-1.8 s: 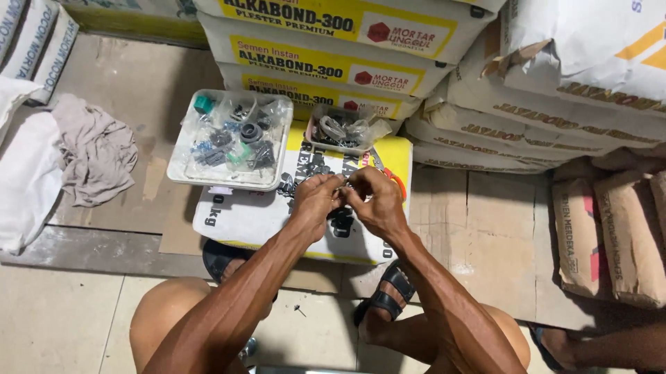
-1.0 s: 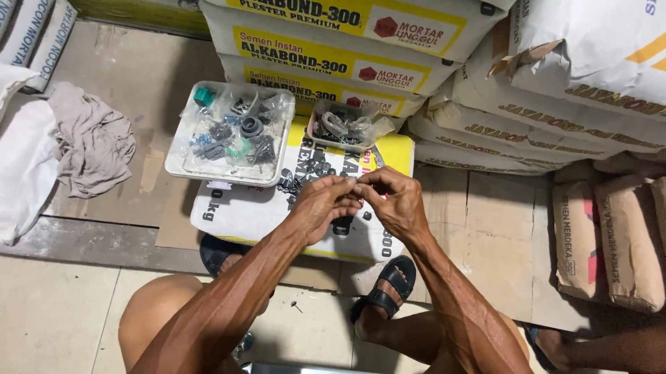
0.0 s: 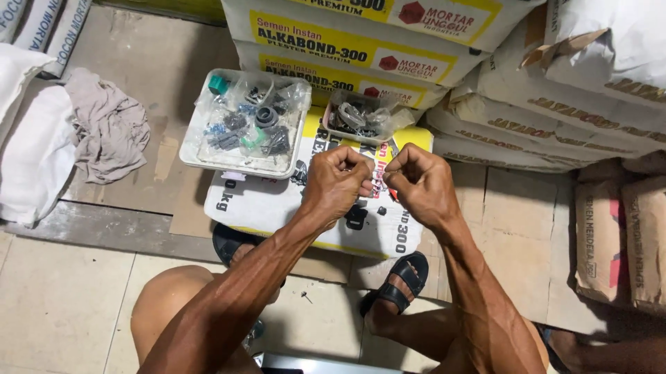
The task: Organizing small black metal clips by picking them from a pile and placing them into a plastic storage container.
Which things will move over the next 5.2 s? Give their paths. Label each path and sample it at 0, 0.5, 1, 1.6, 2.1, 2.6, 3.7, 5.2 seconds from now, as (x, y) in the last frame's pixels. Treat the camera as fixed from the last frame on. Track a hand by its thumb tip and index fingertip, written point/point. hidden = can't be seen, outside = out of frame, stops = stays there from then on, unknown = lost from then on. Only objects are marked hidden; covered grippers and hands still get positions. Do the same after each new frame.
small black metal clip: (383, 177) (402, 172) hidden hidden hidden hidden hidden hidden
small black metal clip: hidden hidden hidden hidden (360, 186) (352, 178) (372, 178) hidden
left hand: (367, 166)/(370, 168) (349, 172)/(345, 175) (325, 188)/(325, 181) (321, 187)/(325, 179) (334, 186)/(333, 181) (352, 177)/(351, 173) (362, 173)/(365, 177) (315, 178)/(320, 182)
right hand: (389, 177)/(386, 171) (397, 173)/(405, 173) (365, 192)/(371, 188) (363, 192)/(366, 191) (357, 193)/(359, 185) (354, 186)/(352, 171) (377, 183)/(378, 174) (375, 191)/(374, 188)

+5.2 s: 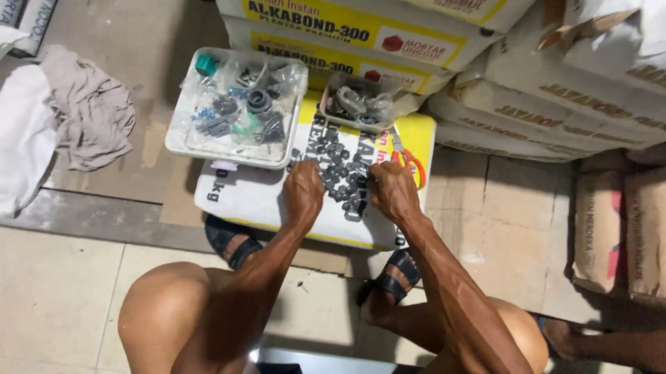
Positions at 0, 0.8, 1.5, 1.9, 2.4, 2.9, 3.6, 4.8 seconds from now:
small black metal clip: hidden (362, 174) (371, 171) (382, 171) (376, 176) (389, 173) (374, 168) hidden
left hand: (311, 169)/(316, 173) (321, 178)/(326, 180) (367, 153)/(365, 152) (367, 157)/(360, 158) (373, 167)/(366, 168) (376, 167)/(373, 174) (371, 158)/(369, 156) (311, 183)/(314, 175)
right hand: (374, 183)/(373, 179) (361, 182)/(358, 170) (374, 179)/(374, 170) (390, 171)/(390, 162) (378, 179)/(381, 171) (396, 176)/(403, 161) (380, 169)/(378, 163) (370, 177)/(371, 176)

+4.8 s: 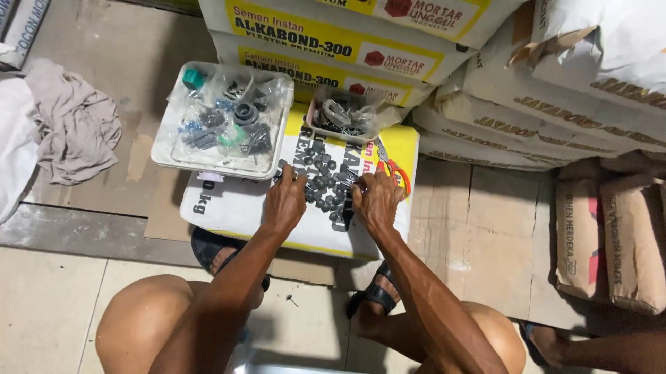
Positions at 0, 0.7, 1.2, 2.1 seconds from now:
small black metal clip: hidden (348, 184) (360, 180) (365, 180)
left hand: (298, 194)/(302, 186) (346, 185)/(339, 187) (353, 181)/(353, 180) (365, 178)/(365, 173)
right hand: (357, 187)/(358, 186) (353, 185)/(349, 176) (369, 184)/(366, 172) (363, 182)/(368, 175)

